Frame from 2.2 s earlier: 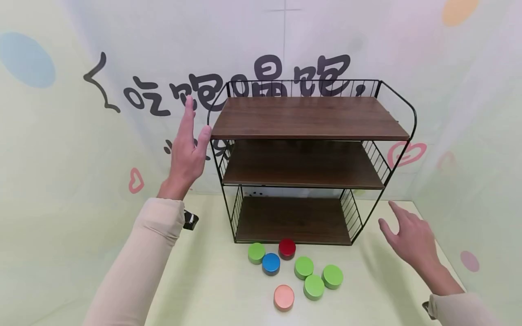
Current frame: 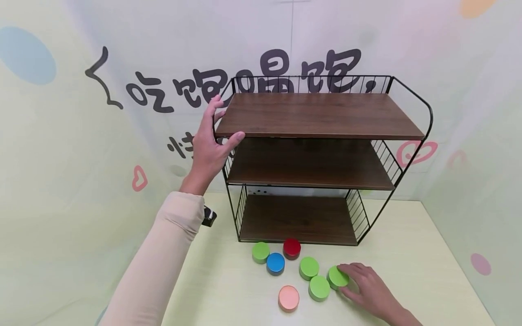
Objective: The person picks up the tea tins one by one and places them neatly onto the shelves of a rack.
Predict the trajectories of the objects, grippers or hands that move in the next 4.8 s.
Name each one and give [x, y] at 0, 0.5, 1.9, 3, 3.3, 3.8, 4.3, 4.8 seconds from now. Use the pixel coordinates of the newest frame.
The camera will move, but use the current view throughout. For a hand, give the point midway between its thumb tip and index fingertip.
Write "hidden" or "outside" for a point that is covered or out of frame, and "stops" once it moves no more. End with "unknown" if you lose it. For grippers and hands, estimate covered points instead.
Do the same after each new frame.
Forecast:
round green tea tin: [338, 277] [337, 277] [342, 267] [361, 222] [367, 207] [384, 180] [397, 159] [404, 136]
right hand: [331, 276] [331, 277] [335, 267] [355, 223] [361, 208] [380, 183] [392, 162] [401, 138]

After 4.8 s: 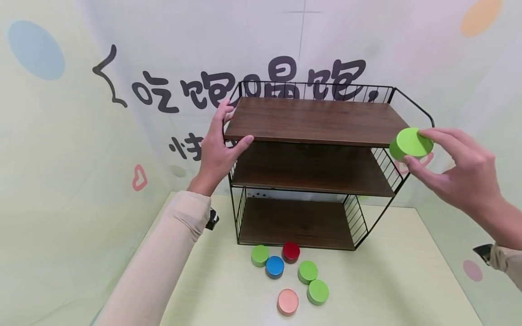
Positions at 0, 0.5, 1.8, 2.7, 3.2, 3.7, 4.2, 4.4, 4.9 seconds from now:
round green tea tin: [411, 145] [415, 129] stops
right hand: [408, 147] [411, 129] [411, 124] [416, 125] [427, 137] [418, 158] [395, 180] [385, 189] [358, 212]

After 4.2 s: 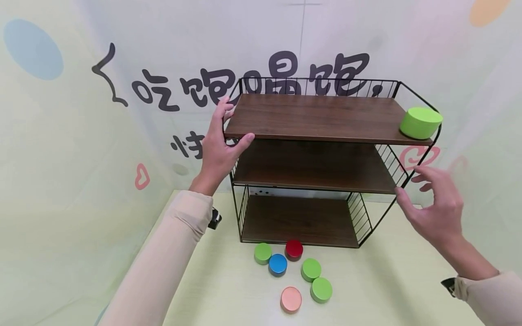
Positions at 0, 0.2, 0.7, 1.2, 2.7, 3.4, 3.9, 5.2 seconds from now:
right hand: [400, 177] [390, 187] [362, 210] [337, 234] [310, 288] [310, 289] stops

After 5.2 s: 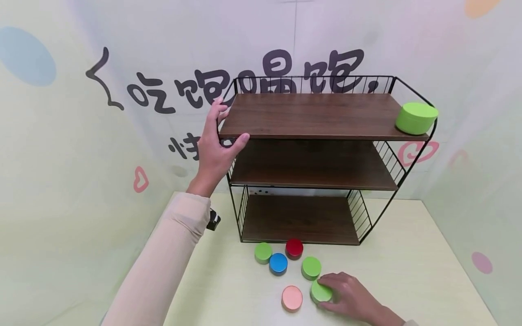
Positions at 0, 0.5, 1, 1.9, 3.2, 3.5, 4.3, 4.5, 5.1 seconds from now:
round green tea tin: [321, 290] [328, 279] [336, 262] [353, 219] [374, 170] [385, 152] [390, 120] [390, 119] [386, 117]
right hand: [310, 292] [317, 280] [325, 263] [341, 222] [366, 171] [379, 153] [380, 123] [381, 119] [375, 116]

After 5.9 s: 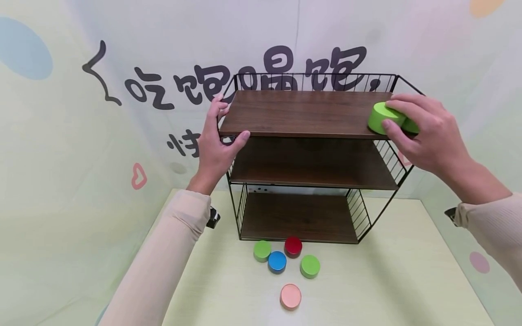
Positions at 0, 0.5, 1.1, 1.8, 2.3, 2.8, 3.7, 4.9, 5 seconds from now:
right hand: [378, 115] [388, 115] [383, 155] [346, 200] [327, 219] [319, 237] [304, 263] [301, 267] [301, 267]

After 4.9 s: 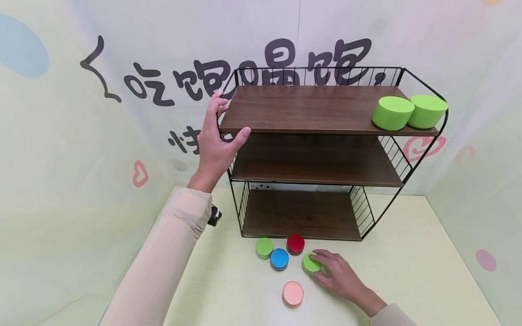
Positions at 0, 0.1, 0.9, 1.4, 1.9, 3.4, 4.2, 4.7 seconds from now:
round green tea tin: [312, 264] [312, 263] [312, 263] [312, 263] [316, 259] [327, 236] [328, 202] [342, 172]
right hand: [304, 265] [304, 265] [304, 264] [304, 263] [308, 258] [317, 237] [319, 203] [333, 174]

